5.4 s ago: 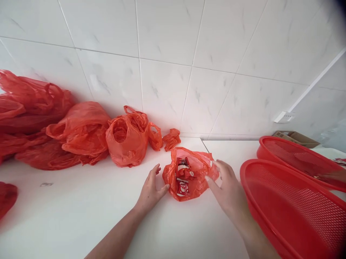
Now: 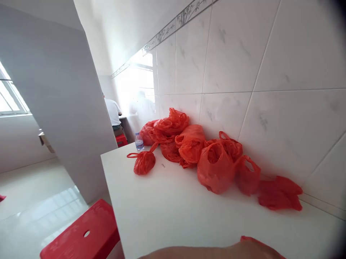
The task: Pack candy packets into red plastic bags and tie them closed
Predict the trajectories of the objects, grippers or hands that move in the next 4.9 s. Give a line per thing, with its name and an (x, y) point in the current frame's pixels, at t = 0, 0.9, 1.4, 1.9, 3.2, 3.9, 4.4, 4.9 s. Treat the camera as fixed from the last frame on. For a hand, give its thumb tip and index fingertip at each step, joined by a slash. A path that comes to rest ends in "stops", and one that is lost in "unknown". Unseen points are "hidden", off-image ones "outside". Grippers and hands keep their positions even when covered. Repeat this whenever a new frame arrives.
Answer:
red plastic bag: (279, 194) (279, 194) (279, 194) (279, 194) (304, 258) (281, 244) (297, 246) outside

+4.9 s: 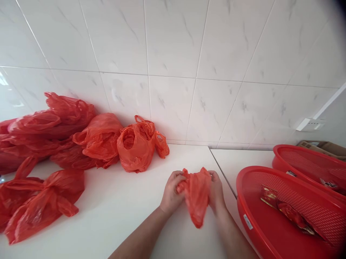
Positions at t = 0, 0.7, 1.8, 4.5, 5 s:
red plastic bag: (197, 193) (179, 185) (180, 184) hidden (191, 193)
bunch of red and gold candy packets: (287, 210) (287, 210) (287, 210) (271, 198) (289, 184)
left hand: (187, 187)/(185, 179) (176, 191)/(183, 192) (162, 184)/(171, 176) unknown
right hand: (205, 174)/(207, 177) (205, 175)/(203, 175) (196, 184)/(195, 181) (277, 207)/(263, 194) (275, 188)/(268, 178)

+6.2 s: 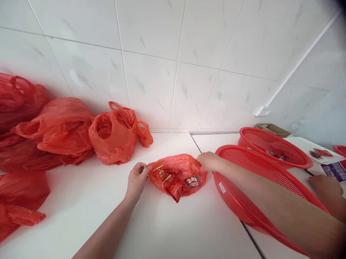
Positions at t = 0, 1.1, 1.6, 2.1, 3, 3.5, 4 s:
red plastic bag: (177, 175) (174, 166) (169, 172) (171, 162) (174, 174) (166, 185) (165, 184)
bunch of red and gold candy packets: (177, 183) (165, 168) hidden hidden hidden hidden hidden
left hand: (151, 167)/(148, 170) (144, 139)/(137, 129) (116, 159)/(127, 135) (140, 115)/(147, 100) (164, 129)/(174, 120) (169, 157)/(168, 144) (163, 152)/(161, 155)
right hand: (202, 168)/(204, 166) (204, 149)/(203, 144) (212, 161)/(211, 159) (206, 136)/(207, 135) (208, 138)/(200, 140) (168, 146)/(163, 152) (170, 154)/(163, 152)

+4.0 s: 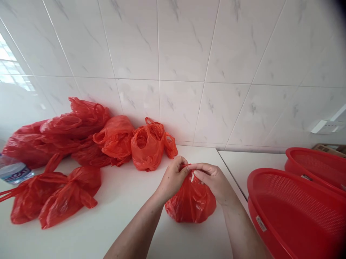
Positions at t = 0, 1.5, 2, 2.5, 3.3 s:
red plastic bag: (191, 199) (192, 189) (96, 159) (80, 157) hidden
left hand: (189, 167)/(187, 169) (185, 212)/(190, 198) (62, 178)/(81, 164) (86, 177)/(92, 168) (180, 197)/(180, 181)

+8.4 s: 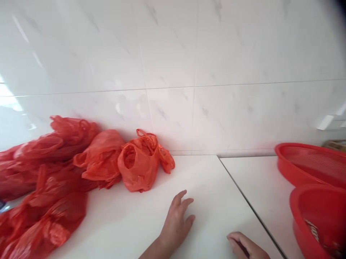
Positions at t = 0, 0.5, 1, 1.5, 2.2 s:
red plastic bag: (166, 160) (166, 160) (176, 180) (195, 188) (204, 196)
left hand: (188, 217)/(193, 201) (144, 148)/(142, 138) (185, 176)/(184, 179) (182, 191)/(178, 195) (183, 195)/(180, 193)

